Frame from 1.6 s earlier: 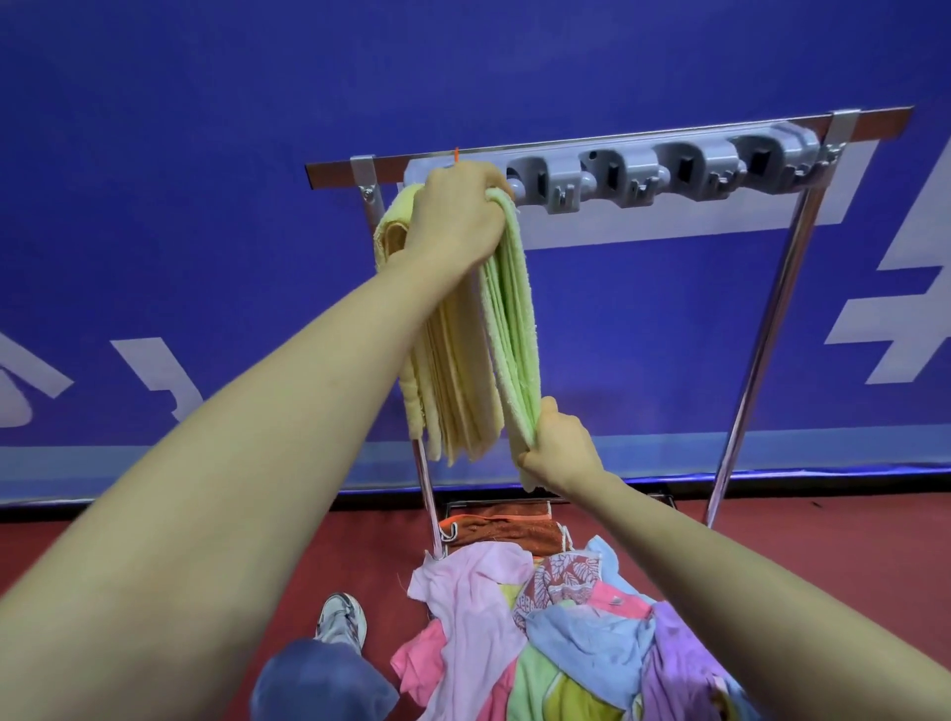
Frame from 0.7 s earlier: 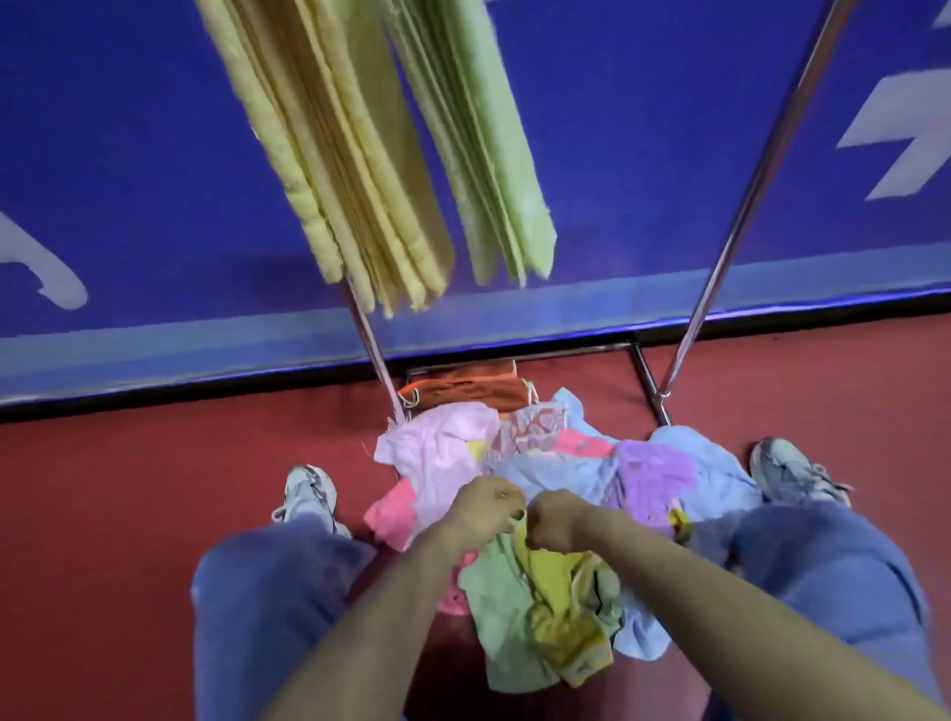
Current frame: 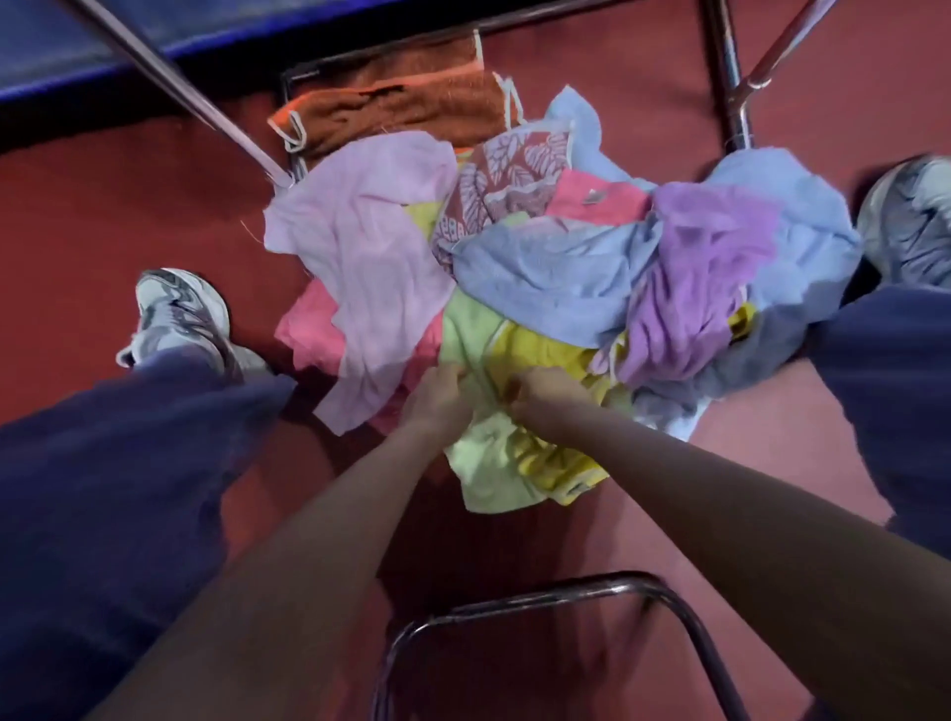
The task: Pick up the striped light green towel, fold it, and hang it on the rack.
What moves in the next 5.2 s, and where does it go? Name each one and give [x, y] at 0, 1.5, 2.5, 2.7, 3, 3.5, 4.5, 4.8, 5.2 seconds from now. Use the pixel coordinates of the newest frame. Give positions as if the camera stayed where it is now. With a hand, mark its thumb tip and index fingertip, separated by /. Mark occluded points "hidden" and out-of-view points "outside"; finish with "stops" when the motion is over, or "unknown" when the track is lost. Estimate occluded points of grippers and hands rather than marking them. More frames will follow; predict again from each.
left hand: [470, 398]/[467, 383] [490, 548]/[474, 501] unknown

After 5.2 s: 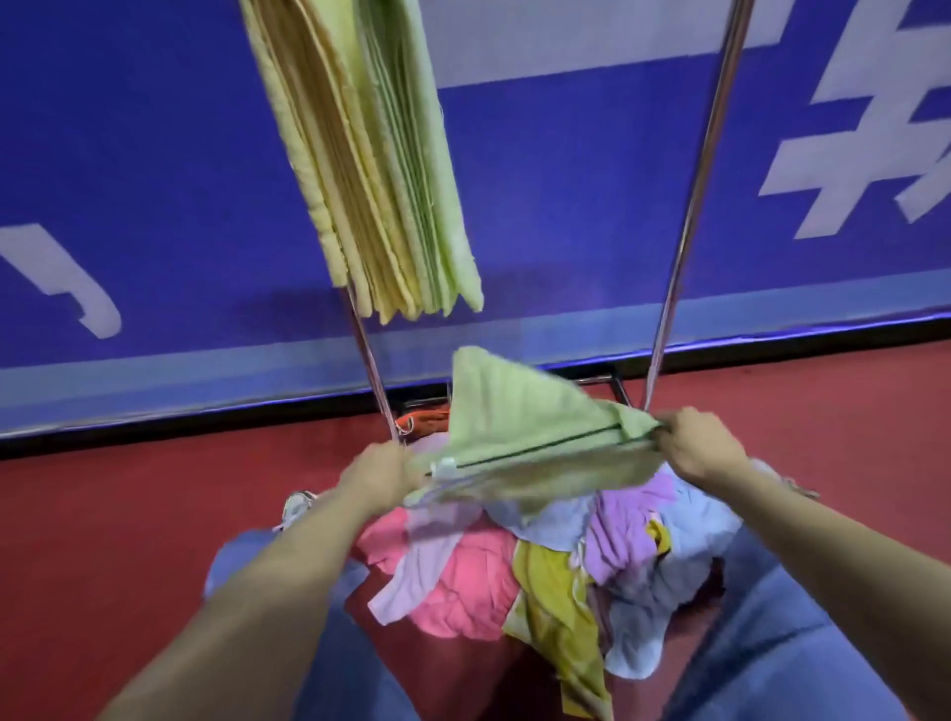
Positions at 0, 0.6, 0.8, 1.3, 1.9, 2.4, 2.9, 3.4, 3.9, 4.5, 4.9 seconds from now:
striped light green towel: [528, 439] [532, 491] [535, 496] [532, 480] [513, 472] [512, 470] [515, 469] [513, 468] [512, 467] [516, 480] [521, 488]
left hand: [414, 490]/[401, 492] [446, 484]/[431, 513] [446, 518]/[433, 527] [483, 483]/[462, 493] [502, 498]/[510, 486] [509, 507]/[508, 489] [505, 505]/[513, 493] [508, 506]/[513, 486] [509, 514]/[517, 491] [498, 510]/[516, 483] [488, 507]/[510, 490]
right hand: [651, 439]/[657, 453] [607, 437]/[607, 456] [600, 440]/[599, 457] [564, 452]/[566, 452] [517, 497]/[519, 493] [519, 501]/[517, 494] [517, 504]/[514, 502] [516, 499]/[516, 491] [517, 510]/[517, 505] [527, 522]/[524, 517] [547, 493]/[543, 493]

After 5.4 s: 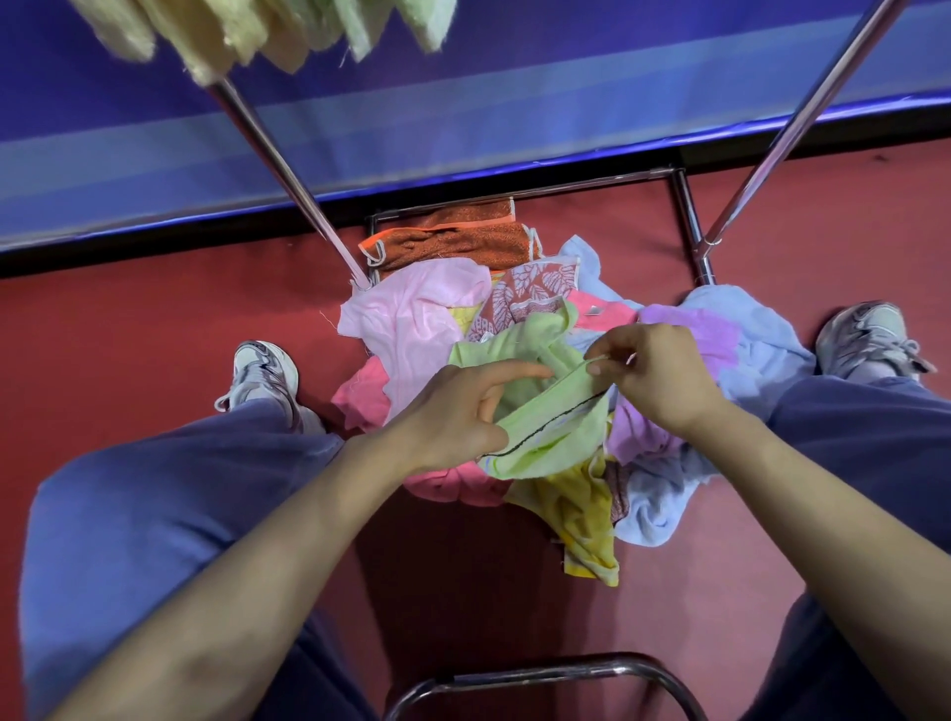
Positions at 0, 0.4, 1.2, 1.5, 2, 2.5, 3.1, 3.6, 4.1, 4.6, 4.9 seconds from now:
striped light green towel: [544, 401] [540, 401] [528, 381] [528, 378] [532, 376] [533, 382] [614, 453] hidden hidden hidden hidden
left hand: [496, 439]/[551, 377] [494, 429]/[530, 381] [517, 421]/[516, 356] [517, 427]/[517, 359] [529, 431]/[510, 352] [508, 443]/[553, 384] [537, 362]/[738, 247] unknown
right hand: [597, 367]/[588, 360] [579, 372]/[584, 373] [532, 422]/[540, 410] [528, 429]/[534, 418] [551, 427]/[517, 415] [539, 441]/[534, 380] [618, 301]/[723, 307] unknown

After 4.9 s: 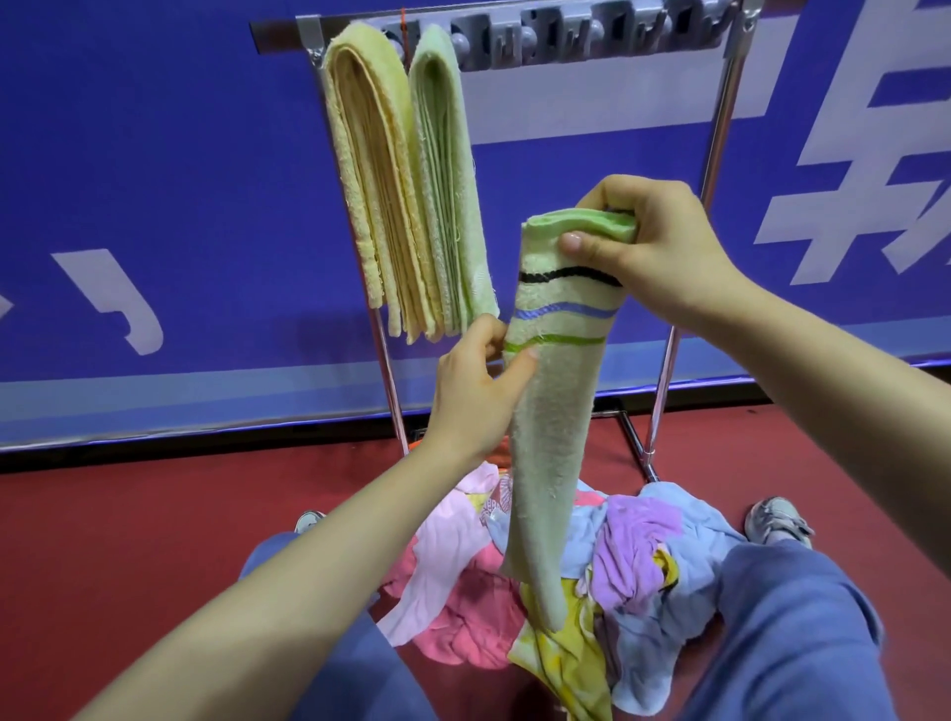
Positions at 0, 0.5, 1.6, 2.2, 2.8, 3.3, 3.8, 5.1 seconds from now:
striped light green towel: [553, 416] [559, 425] [550, 451] [546, 438] [568, 464] [539, 500] [561, 525] [566, 548]
left hand: [535, 349]/[513, 358] [538, 361]/[520, 360] [538, 303]/[549, 316] [473, 310]/[521, 347] [531, 425]/[556, 403] [522, 417]/[537, 412] [517, 421]/[535, 419] [540, 420]/[556, 425]
right hand: [560, 236]/[576, 234] [558, 257]/[563, 254] [570, 315]/[525, 378] [550, 389]/[530, 394] [552, 378]/[561, 374] [527, 421]/[539, 411] [539, 438]/[542, 423] [534, 412]/[553, 404]

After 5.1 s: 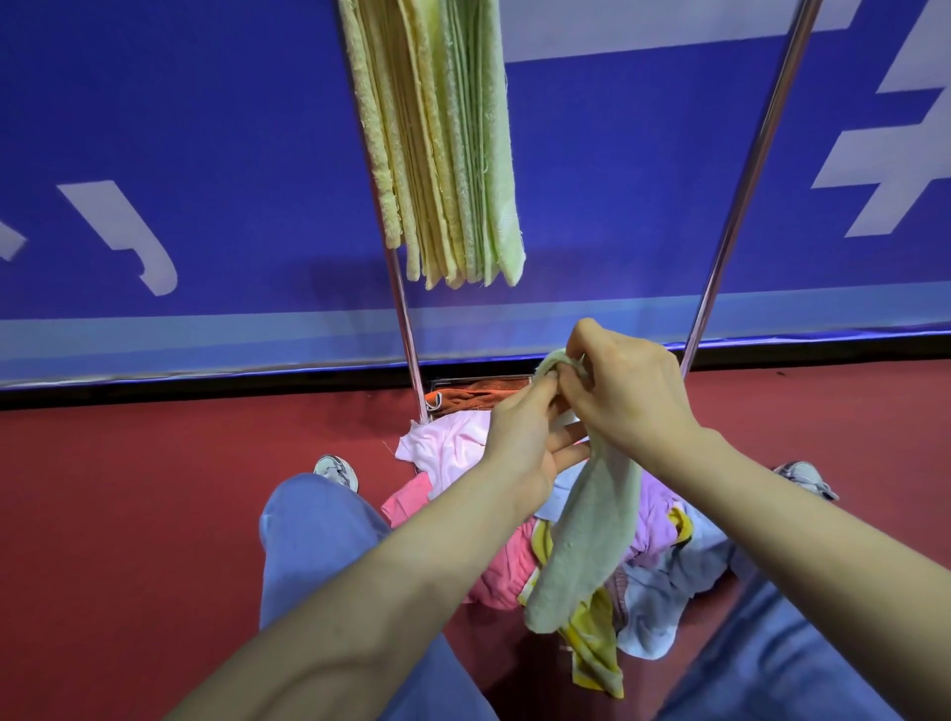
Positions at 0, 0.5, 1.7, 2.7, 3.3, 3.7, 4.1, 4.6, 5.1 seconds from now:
striped light green towel: [591, 505] [585, 492] [581, 472] [576, 434] [606, 177] [598, 104] outside [421, 46] [434, 63]
left hand: [570, 373]/[588, 378] [565, 389]/[581, 381] [555, 333]/[538, 327] [570, 334]/[540, 314] [538, 89]/[568, 46] [498, 1]/outside outside outside outside
right hand: [564, 364]/[585, 355] [561, 361]/[580, 354] [590, 392]/[591, 377] [580, 295]/[576, 269] [639, 67]/[638, 35] outside outside outside outside

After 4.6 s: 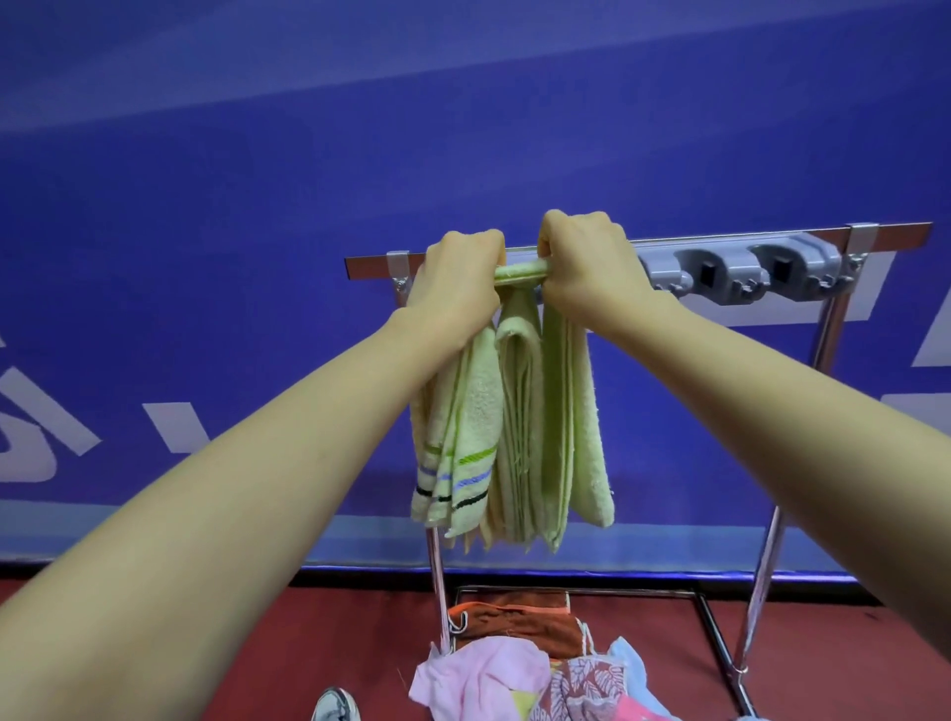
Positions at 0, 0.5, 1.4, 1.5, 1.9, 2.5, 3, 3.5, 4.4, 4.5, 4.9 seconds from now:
striped light green towel: [473, 387] [483, 399] [505, 386] [503, 388] [501, 383] [484, 385] [499, 393] [516, 422] [518, 425] [517, 425] [512, 373]
plain light green towel: [519, 401] [519, 401] [519, 401] [519, 401] [514, 411] [523, 422] [525, 425] [539, 454] [535, 447] [534, 446] [521, 406]
left hand: [476, 281]/[491, 264] [483, 303]/[493, 286] [473, 425]/[472, 421] [462, 428]/[468, 418] [481, 436]/[491, 424] [454, 441]/[461, 430] [497, 482]/[493, 477] [488, 339]/[496, 326] [497, 356]/[500, 351] [499, 359]/[500, 353] [522, 510]/[518, 513]
right hand: [552, 272]/[554, 247] [560, 308]/[552, 296] [553, 417]/[563, 421] [553, 418]/[558, 423] [495, 431]/[522, 404] [547, 436]/[547, 422] [512, 445]/[526, 439] [529, 349]/[532, 304] [523, 307]/[505, 268] [523, 312]/[507, 270] [522, 484]/[526, 483]

